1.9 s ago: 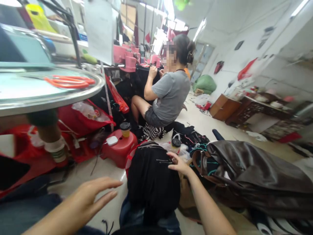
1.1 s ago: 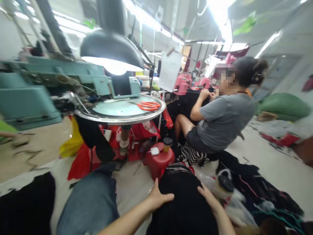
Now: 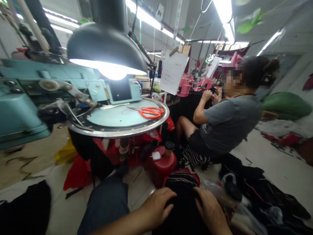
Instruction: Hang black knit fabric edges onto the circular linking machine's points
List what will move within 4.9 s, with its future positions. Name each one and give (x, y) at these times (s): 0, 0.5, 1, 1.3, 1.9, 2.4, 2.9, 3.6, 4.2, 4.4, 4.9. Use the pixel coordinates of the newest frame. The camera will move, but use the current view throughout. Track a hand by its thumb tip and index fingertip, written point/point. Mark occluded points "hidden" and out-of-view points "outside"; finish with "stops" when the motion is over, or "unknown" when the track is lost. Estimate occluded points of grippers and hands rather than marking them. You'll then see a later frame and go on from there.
black knit fabric panel: (182, 210) (187, 225) (152, 217) (105, 183) (81, 170) (86, 167) (92, 166) (94, 166) (94, 164) (95, 165) (110, 161)
stack of black knit panels: (182, 206) (166, 215) stops
left hand: (171, 209)/(178, 197) (187, 197)/(190, 195) (146, 187)/(142, 191) (99, 158)/(106, 157) (112, 136)/(111, 139) (113, 136)/(116, 136) (113, 136)/(117, 135) (114, 135)/(118, 135) (115, 135)/(118, 134) (115, 135)/(117, 135) (115, 132)/(119, 132)
right hand: (198, 197)/(194, 192) (208, 207)/(203, 204) (164, 190)/(162, 193) (128, 167)/(124, 169) (104, 143)/(103, 145) (110, 143)/(113, 142) (119, 142)/(122, 142) (116, 140)/(120, 140) (123, 141)/(125, 150) (126, 141)/(127, 144) (146, 140)/(147, 139)

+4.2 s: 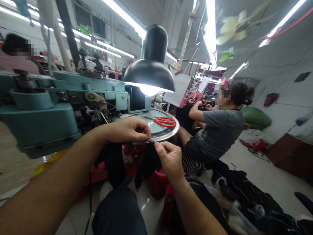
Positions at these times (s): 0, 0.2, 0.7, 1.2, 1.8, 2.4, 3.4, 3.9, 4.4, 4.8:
black knit fabric panel: (148, 162) (149, 162) (153, 160) (163, 160) (154, 169) (157, 159) (155, 161) (152, 156) (152, 163) (147, 159)
left hand: (150, 139)/(147, 139) (151, 139)/(147, 140) (147, 137)/(146, 137) (151, 140)/(147, 139) (146, 139)/(144, 139) (154, 140)/(153, 139) (154, 141)/(155, 140) (153, 139)/(154, 139) stops
right hand: (156, 144)/(155, 153) (159, 144)/(157, 147) (170, 144)/(169, 144) (179, 144)/(173, 145) (166, 145)/(162, 142) (165, 147)/(164, 151) (165, 147)/(164, 147) (170, 143)/(167, 141) (165, 148)/(161, 149) (164, 145)/(161, 145)

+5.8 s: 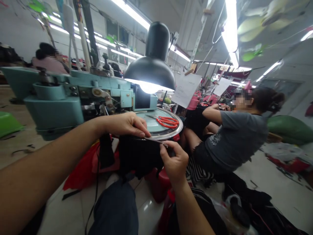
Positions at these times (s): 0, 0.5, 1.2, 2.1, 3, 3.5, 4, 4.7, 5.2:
black knit fabric panel: (140, 157) (141, 159) (141, 159) (139, 158) (134, 159) (133, 157) (134, 156) stops
left hand: (147, 139)/(150, 138) (148, 139)/(151, 138) (149, 140)/(153, 138) (152, 139)/(154, 138) (151, 139)/(153, 138) (154, 137)/(157, 138) (156, 138)/(156, 138) stops

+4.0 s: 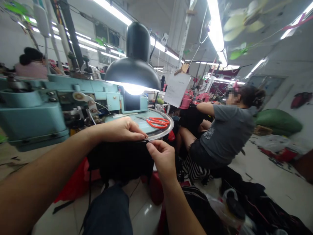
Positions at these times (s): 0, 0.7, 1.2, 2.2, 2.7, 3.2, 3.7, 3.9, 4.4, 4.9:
black knit fabric panel: (121, 161) (123, 161) (123, 161) (121, 161) (119, 161) (115, 161) (113, 164) (113, 165) (114, 162) (113, 162)
left hand: (144, 140)/(146, 141) (145, 138)/(147, 140) (145, 138)/(147, 139) (142, 138)/(144, 140) (142, 138)/(145, 140) (146, 138)/(147, 139) (143, 138)/(135, 138) (140, 141)/(141, 139) (141, 136)/(136, 139) (143, 139)/(135, 142)
right hand: (148, 143)/(147, 144) (149, 143)/(147, 144) (148, 142)/(146, 144) (146, 143)/(144, 146) (146, 142)/(144, 145) (173, 166)/(171, 169) (184, 197)/(180, 191) (150, 163)/(148, 158) (142, 150)/(139, 145) (137, 146)/(137, 146)

